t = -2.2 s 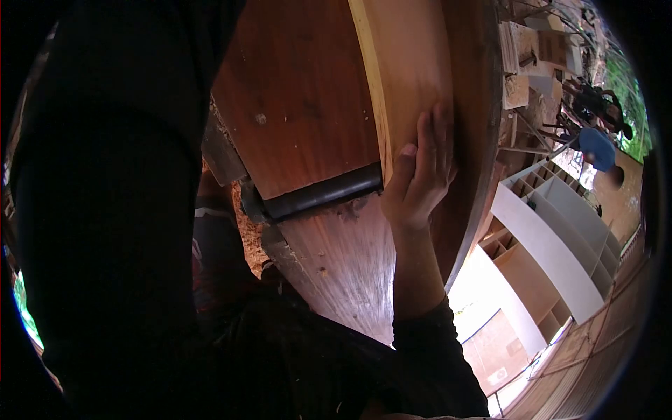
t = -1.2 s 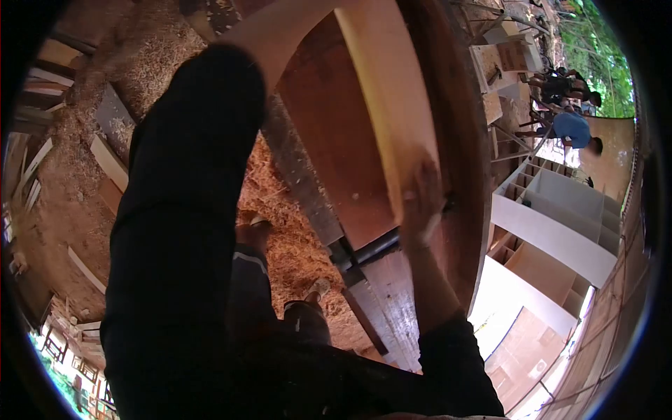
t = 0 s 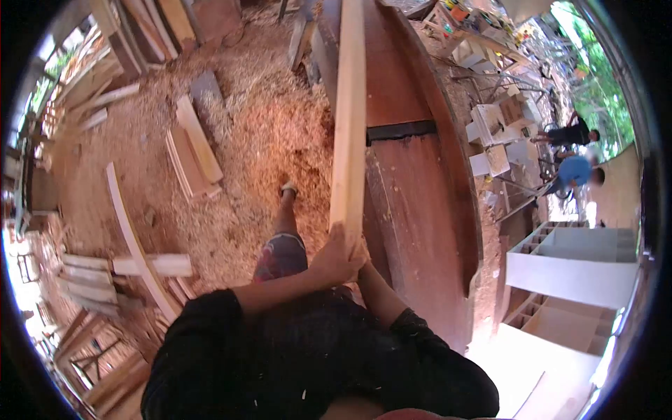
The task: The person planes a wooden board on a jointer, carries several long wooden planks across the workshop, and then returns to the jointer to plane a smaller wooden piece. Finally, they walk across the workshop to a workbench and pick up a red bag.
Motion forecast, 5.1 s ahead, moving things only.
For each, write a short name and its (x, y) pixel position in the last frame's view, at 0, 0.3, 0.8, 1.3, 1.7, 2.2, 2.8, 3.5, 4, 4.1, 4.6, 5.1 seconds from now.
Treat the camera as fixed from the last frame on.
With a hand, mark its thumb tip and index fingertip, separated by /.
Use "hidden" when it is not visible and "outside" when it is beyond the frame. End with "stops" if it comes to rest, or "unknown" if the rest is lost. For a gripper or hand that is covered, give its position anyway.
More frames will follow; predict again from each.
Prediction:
long pale wooden plank: (351, 105) (378, 142) (376, 145) (374, 154) (378, 119) (382, 134) (280, 200) (244, 292) (308, 323) (320, 334) (352, 357) (391, 360)
left hand: (362, 252)/(340, 225) (399, 252)/(386, 211) (395, 251)/(390, 210) (357, 159)/(346, 137) (328, 201)/(332, 205) (376, 231)/(364, 206) (246, 350)/(232, 332) (218, 398)/(207, 389) (214, 354)/(210, 341) (215, 350)/(213, 338) (269, 339)/(281, 331) (315, 316)/(326, 292)
right hand: (352, 218)/(332, 221) (385, 248)/(358, 252) (378, 264)/(350, 276) (369, 271)/(337, 281) (372, 264)/(344, 271) (365, 257)/(339, 259) (339, 303)/(340, 299) (273, 225)/(260, 238) (367, 279)/(350, 280) (382, 294)/(366, 294) (412, 353)/(404, 345) (401, 375)/(404, 356)

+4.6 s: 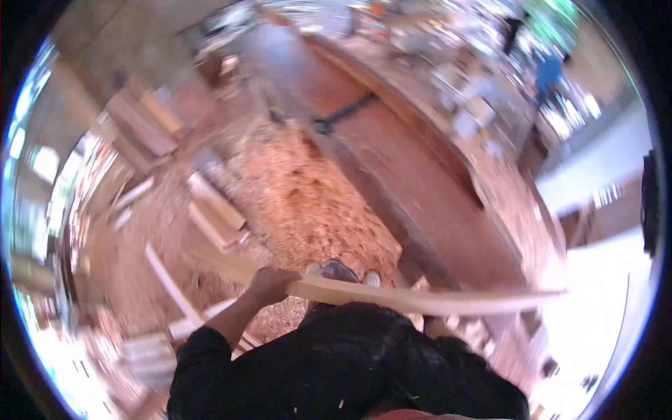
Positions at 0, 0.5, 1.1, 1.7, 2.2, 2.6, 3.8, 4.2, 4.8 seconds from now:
long pale wooden plank: (383, 298) (431, 294) (426, 281) (468, 284) (486, 264) (488, 251) (476, 217) (471, 210) (464, 198)
left hand: (290, 289)/(298, 278) (323, 254)/(325, 231) (367, 235)/(353, 225) (404, 260)/(426, 241) (463, 245)/(484, 236) (469, 225)/(480, 211) (449, 168)/(442, 159) (443, 162)/(438, 158) (432, 150)/(424, 139)
right hand: (455, 285)/(442, 280) (458, 315)/(452, 294) (457, 297)/(447, 310) (488, 302)/(479, 311) (515, 303)/(505, 309) (511, 319)/(517, 317) (521, 310)/(533, 283) (518, 305)/(530, 277) (513, 296)/(525, 268)

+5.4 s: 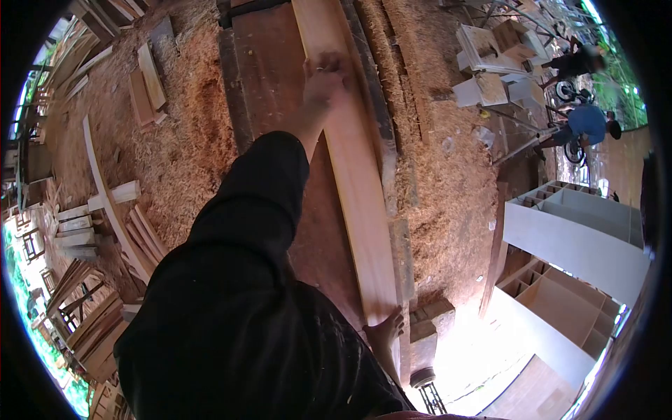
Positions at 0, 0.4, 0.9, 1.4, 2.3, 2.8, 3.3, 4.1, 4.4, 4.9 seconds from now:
long pale wooden plank: (355, 163) (352, 147) (347, 132) (342, 114) (335, 88) (331, 74) (328, 58) (331, 67) (331, 69) (330, 64)
left hand: (344, 81)/(342, 75) (342, 73)/(341, 65) (338, 61)/(337, 52) (333, 44)/(334, 32) (328, 20)/(325, 5) (320, 13)/(321, 3) outside (351, 89)/(349, 68) (350, 85)/(350, 64) (338, 57)/(341, 34)
right hand: (365, 327)/(402, 307) (364, 322)/(402, 303) (363, 315)/(402, 294) (361, 304)/(401, 282) (356, 281)/(399, 257) (352, 260)/(396, 235) (349, 242)/(394, 215) (361, 325)/(406, 307) (365, 328)/(401, 311) (363, 310)/(400, 288)

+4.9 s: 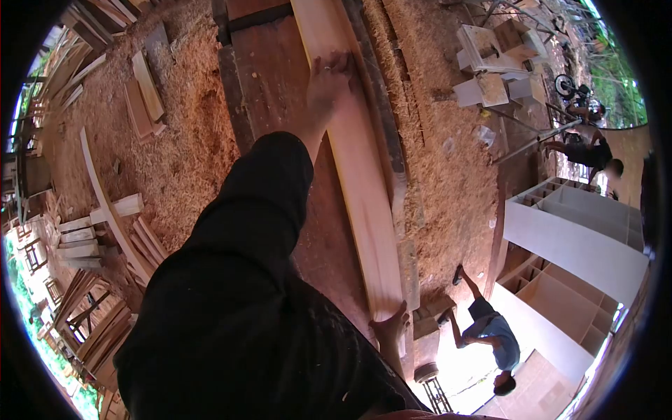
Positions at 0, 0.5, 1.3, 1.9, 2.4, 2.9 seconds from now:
long pale wooden plank: (339, 89) (334, 73) (330, 62) (325, 36) (335, 75) (332, 65)
left hand: (348, 81)/(350, 56) (336, 43)/(337, 22) (324, 13)/outside (336, 36)/(337, 18) (359, 119)/(361, 101) (349, 98)/(354, 76)
right hand: (372, 324)/(407, 303) (367, 299)/(407, 275) (359, 265)/(402, 240) (368, 268)/(408, 255) (388, 315)/(388, 319) (388, 306)/(385, 313)

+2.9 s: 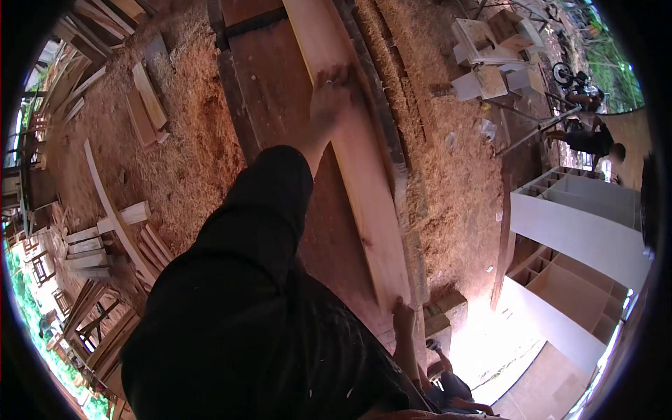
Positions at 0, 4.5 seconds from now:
long pale wooden plank: (328, 63) outside
left hand: (346, 94)/(349, 72) outside
right hand: (397, 299)/(394, 307) (335, 72)/(334, 81)

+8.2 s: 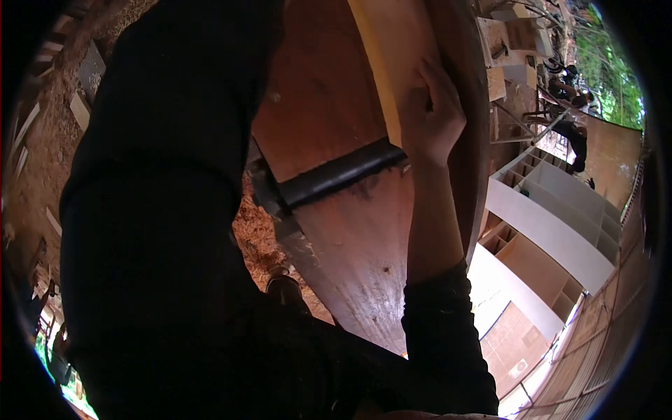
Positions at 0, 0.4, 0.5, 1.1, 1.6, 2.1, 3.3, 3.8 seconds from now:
long pale wooden plank: hidden outside outside (137, 37) (187, 293) (217, 317) (304, 380) (336, 381)

